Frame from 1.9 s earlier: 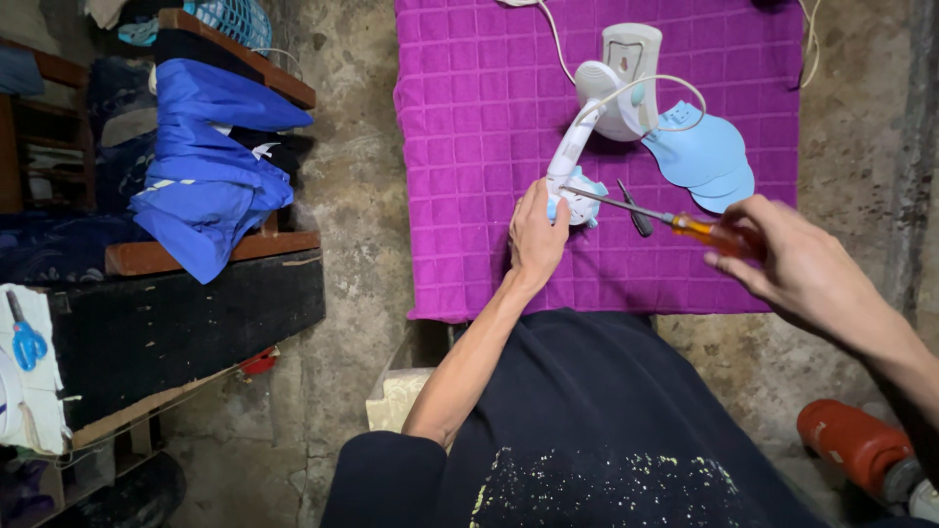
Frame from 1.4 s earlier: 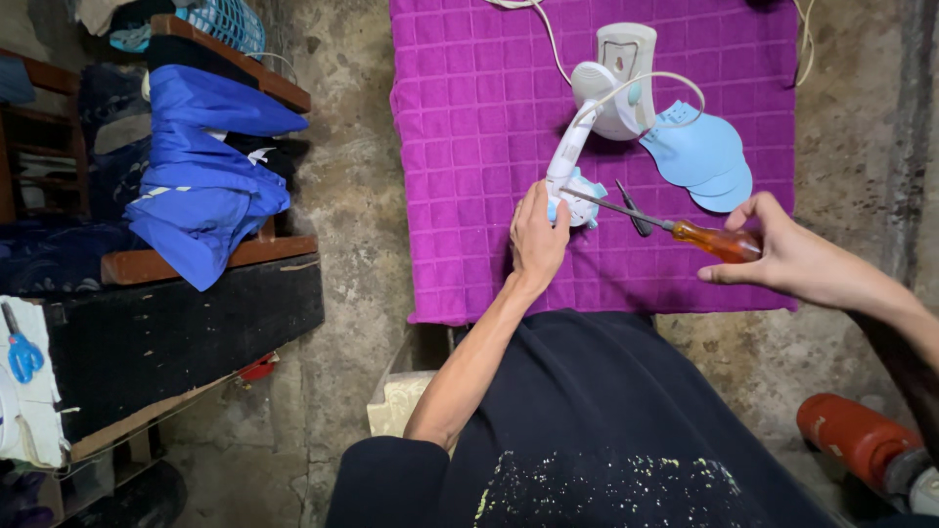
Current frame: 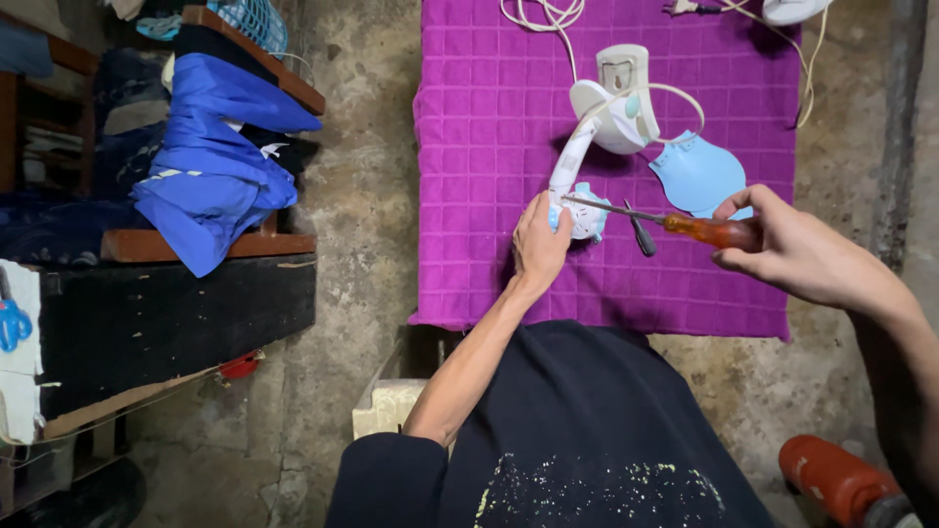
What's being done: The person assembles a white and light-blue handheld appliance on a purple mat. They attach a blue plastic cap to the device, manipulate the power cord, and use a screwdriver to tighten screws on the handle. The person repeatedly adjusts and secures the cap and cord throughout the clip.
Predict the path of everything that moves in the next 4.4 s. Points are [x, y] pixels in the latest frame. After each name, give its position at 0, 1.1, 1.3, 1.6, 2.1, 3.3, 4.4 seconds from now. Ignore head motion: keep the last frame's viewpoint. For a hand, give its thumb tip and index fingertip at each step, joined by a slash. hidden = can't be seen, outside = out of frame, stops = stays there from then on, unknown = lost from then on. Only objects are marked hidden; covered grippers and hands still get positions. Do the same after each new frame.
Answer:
right hand: [713, 252]/[720, 211] [714, 204]/[726, 214] [702, 247]/[727, 208] [710, 215]/[740, 242] [705, 226]/[715, 215] [709, 229]/[736, 243] [713, 247]/[742, 218]

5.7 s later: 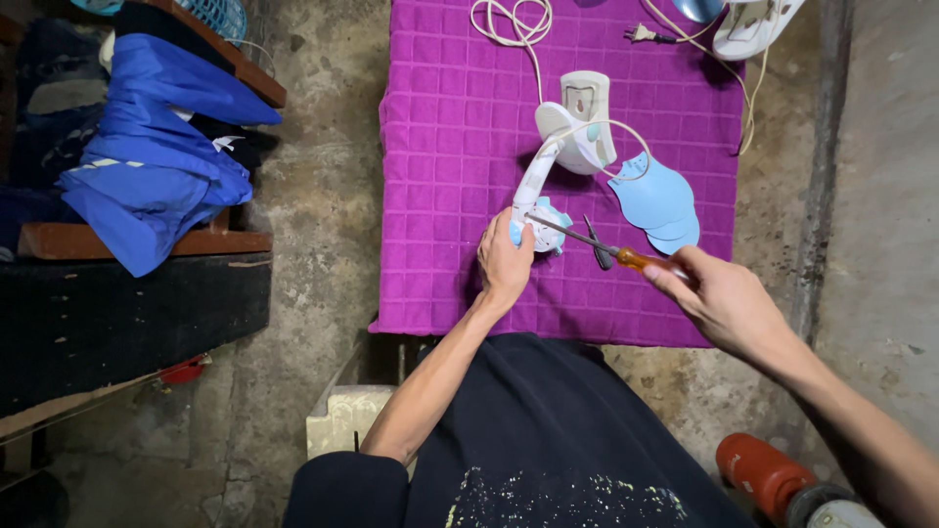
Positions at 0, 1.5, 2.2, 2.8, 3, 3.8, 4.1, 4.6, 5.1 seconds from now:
right hand: [653, 278]/[673, 271] [664, 259]/[680, 244] [671, 257]/[699, 239] [688, 252]/[708, 259] [674, 268]/[705, 251] [655, 286]/[670, 257] [659, 261]/[671, 299] [668, 273]/[678, 246] [655, 277]/[664, 239]

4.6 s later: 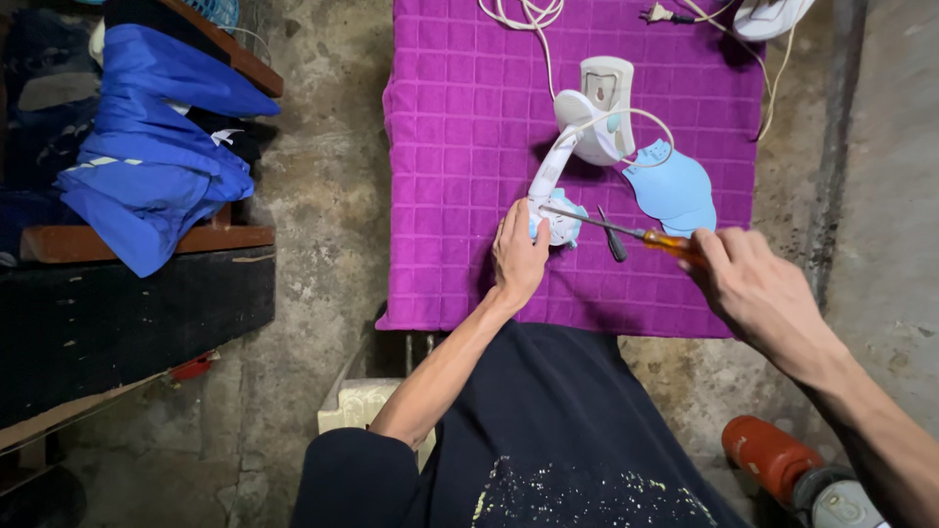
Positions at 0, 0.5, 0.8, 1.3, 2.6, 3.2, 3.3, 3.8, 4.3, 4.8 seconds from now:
white and blue clip fan: [562, 148] [568, 146] [566, 144] [567, 146] [576, 149] [579, 152] [579, 152] [582, 153] [592, 160] [608, 166]
orange-handled screwdriver: [644, 236] [647, 243] [640, 250] [649, 248] [656, 258] [659, 248] [655, 260] [656, 270] [650, 279] [647, 277]
left hand: [545, 221]/[527, 197] [551, 221]/[531, 196] [549, 221]/[528, 195] [550, 220]/[531, 198] [550, 215]/[539, 203] [552, 215]/[539, 205] [552, 215]/[538, 206] [556, 217]/[540, 207] [559, 221]/[545, 208] [576, 227]/[550, 202]
right hand: [689, 275]/[701, 246] [676, 279]/[687, 239] [677, 273]/[689, 251] [682, 283]/[693, 253] [679, 261]/[681, 283] [679, 276]/[693, 249] [678, 282]/[694, 264] [682, 301]/[684, 280] [670, 304]/[678, 294] [657, 300]/[661, 283]

